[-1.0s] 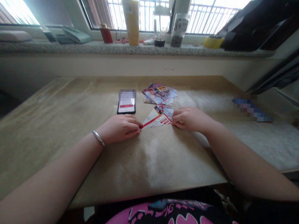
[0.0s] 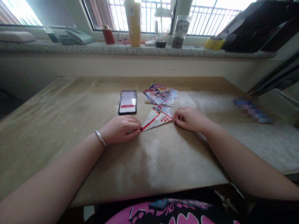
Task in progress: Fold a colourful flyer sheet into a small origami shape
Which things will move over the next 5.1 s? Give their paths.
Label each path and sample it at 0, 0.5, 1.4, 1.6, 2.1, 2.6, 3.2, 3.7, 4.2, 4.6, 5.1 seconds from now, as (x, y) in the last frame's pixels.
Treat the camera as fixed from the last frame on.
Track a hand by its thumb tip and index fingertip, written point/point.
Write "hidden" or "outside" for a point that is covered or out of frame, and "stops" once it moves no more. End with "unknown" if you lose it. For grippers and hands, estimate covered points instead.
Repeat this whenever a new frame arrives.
colourful folded flyer sheet: (158, 118) (154, 119) (155, 124) (156, 126) (159, 127) (158, 128) (154, 127) (153, 128) (152, 127) (152, 128) (156, 127)
left hand: (140, 132)/(140, 134) (141, 129)/(147, 124) (145, 134)/(152, 134) (146, 133)/(153, 130) (156, 128)/(157, 116) (151, 124)/(151, 124) (141, 132)/(140, 124) (136, 126)/(131, 128) (137, 125)/(139, 121) (141, 129)/(142, 123) (149, 137)/(158, 131)
right hand: (176, 121)/(174, 121) (166, 120)/(163, 118) (170, 112)/(168, 120) (167, 121)/(171, 124) (167, 134)/(160, 119) (167, 135)/(160, 118) (168, 129)/(162, 119) (168, 130)/(162, 126) (168, 134)/(163, 132) (168, 132)/(165, 133) (166, 129)/(164, 129)

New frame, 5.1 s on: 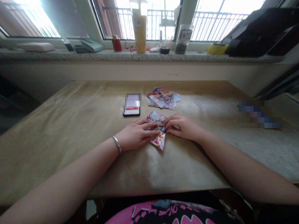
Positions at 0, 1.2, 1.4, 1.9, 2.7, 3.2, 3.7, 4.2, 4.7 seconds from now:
left hand: (152, 138)/(160, 133) (158, 140)/(163, 132) (158, 140)/(162, 129) (157, 139)/(159, 122) (165, 140)/(161, 122) (162, 141)/(158, 123) (160, 137)/(156, 123) (160, 139)/(155, 116) (159, 140)/(155, 110)
right hand: (168, 131)/(166, 131) (169, 118)/(167, 118) (169, 117)/(168, 116) (164, 116)/(169, 118) (165, 119)/(168, 120) (165, 123)/(162, 114) (163, 124)/(160, 120) (163, 124)/(162, 115) (160, 125)/(166, 125)

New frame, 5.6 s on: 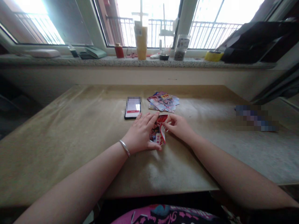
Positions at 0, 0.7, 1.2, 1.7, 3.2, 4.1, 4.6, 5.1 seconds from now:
colourful folded flyer sheet: (159, 129) (157, 127) (156, 124) (155, 124) (156, 123) (158, 126) (158, 124) (160, 122)
left hand: (161, 150)/(158, 114) (162, 141)/(158, 112) (163, 139)/(155, 110) (162, 136)/(154, 109) (156, 128)/(159, 118) (155, 123)/(157, 124) (158, 126)/(157, 124) (157, 125)/(157, 124)
right hand: (162, 124)/(167, 126) (162, 124)/(161, 123) (165, 123)/(164, 124) (161, 127)/(160, 127) (163, 123)/(163, 122) (161, 129)/(160, 125) (165, 123)/(163, 124) (166, 122)/(164, 124)

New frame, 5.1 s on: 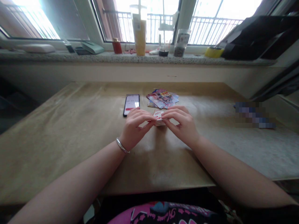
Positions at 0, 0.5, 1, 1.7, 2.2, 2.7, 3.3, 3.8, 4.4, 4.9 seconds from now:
left hand: (156, 122)/(156, 121) (152, 120)/(153, 121) (155, 122)/(153, 124) (158, 124)/(156, 125) (158, 123)/(156, 126) (157, 124)/(155, 127) (157, 124)/(156, 127) (156, 123)/(153, 127) stops
right hand: (165, 119)/(163, 121) (165, 122)/(163, 121) (164, 124)/(163, 124) (162, 124)/(161, 125) (161, 124)/(160, 126) (161, 124)/(160, 125) (162, 125)/(161, 126) (164, 123)/(162, 124) (163, 123)/(161, 125) (166, 120)/(164, 121)

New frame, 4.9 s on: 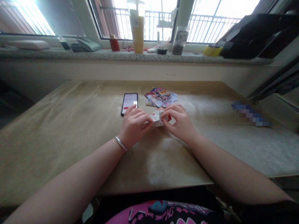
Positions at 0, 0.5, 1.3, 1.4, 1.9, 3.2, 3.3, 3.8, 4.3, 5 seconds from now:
left hand: (153, 121)/(151, 124) (154, 121)/(150, 120) (143, 115)/(148, 118) (143, 117)/(150, 118) (145, 120)/(150, 122) (155, 131)/(155, 130) (155, 131)/(155, 130) (153, 134)/(154, 137) (152, 133)/(156, 135) (149, 136)/(159, 135)
right hand: (164, 118)/(162, 120) (163, 117)/(162, 120) (161, 119)/(162, 121) (163, 119)/(162, 120) (161, 122)/(163, 122) (163, 130)/(163, 131) (164, 128)/(162, 129) (165, 129)/(160, 130) (161, 127)/(159, 127) (163, 120)/(161, 119)

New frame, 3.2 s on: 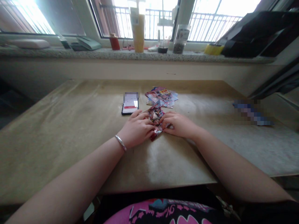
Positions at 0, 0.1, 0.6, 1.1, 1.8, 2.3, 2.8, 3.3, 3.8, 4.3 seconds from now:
left hand: (155, 130)/(156, 129) (155, 130)/(156, 129) (153, 133)/(155, 136) (153, 132)/(157, 134) (150, 135)/(160, 134) (151, 136)/(161, 133) (152, 134)/(160, 134) (154, 136)/(161, 135) (154, 135)/(161, 132) (155, 137)/(162, 129)
right hand: (163, 129)/(163, 130) (165, 128)/(163, 128) (166, 128)/(161, 129) (162, 126)/(159, 126) (163, 119)/(162, 118) (166, 117)/(165, 118) (166, 115)/(165, 112) (164, 113)/(169, 116) (165, 117)/(165, 109) (164, 118)/(167, 111)

